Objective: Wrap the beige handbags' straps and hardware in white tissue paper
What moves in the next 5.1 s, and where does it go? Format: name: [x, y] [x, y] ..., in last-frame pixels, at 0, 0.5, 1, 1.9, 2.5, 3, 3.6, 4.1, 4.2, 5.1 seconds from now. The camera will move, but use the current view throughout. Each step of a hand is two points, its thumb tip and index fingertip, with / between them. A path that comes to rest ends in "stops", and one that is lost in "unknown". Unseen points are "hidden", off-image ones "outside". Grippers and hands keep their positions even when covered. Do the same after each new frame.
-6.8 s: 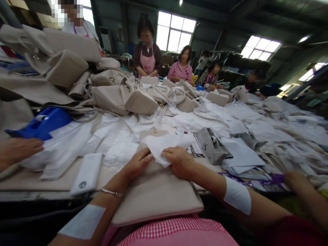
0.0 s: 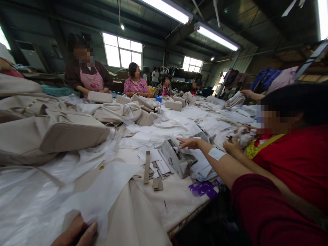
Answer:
beige handbag with flap and gold clasp: [123, 215] [123, 215] [123, 215] [123, 215] outside outside stops
white tissue paper sheet: hidden hidden [87, 206] outside [38, 245] outside [61, 235] outside stops

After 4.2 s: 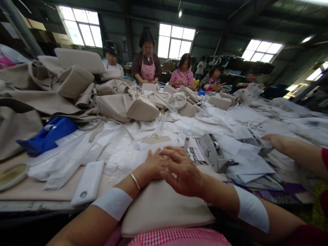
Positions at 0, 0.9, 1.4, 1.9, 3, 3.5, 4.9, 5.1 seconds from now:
beige handbag with flap and gold clasp: [165, 197] [165, 197] [165, 197] [165, 197] [165, 197] [165, 197] hidden [168, 190]
right hand: [164, 175]/[160, 168] [163, 167]/[167, 153] [164, 165]/[169, 152] [160, 170]/[159, 155] [169, 175]/[172, 156] [173, 172]/[174, 157] unknown

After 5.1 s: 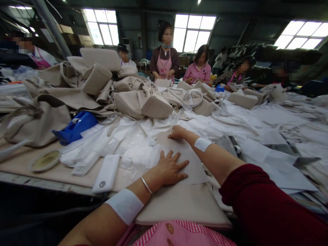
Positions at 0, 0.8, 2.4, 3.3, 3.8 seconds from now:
beige handbag with flap and gold clasp: [180, 191] [182, 196] [182, 203] [177, 198] [177, 197]
left hand: [189, 177]/[190, 162] [188, 176]/[189, 161] [175, 189]/[174, 178] [160, 176]/[156, 176] [159, 175]/[158, 175]
right hand: [169, 138]/[173, 132] [180, 154]/[179, 155] [177, 167]/[182, 175] [176, 164]/[182, 171] [174, 170]/[177, 174]

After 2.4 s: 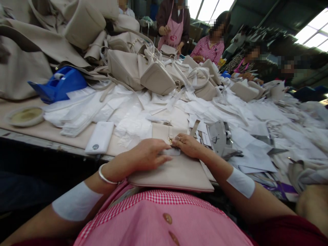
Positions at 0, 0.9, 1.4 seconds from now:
left hand: [170, 157]/[169, 148] [155, 145]/[151, 146] [154, 145]/[152, 145]

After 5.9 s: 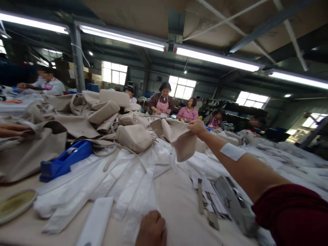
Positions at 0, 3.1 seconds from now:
beige handbag with flap and gold clasp: [178, 137] [185, 134]
right hand: [188, 125]/[188, 125] [213, 224]/[205, 202]

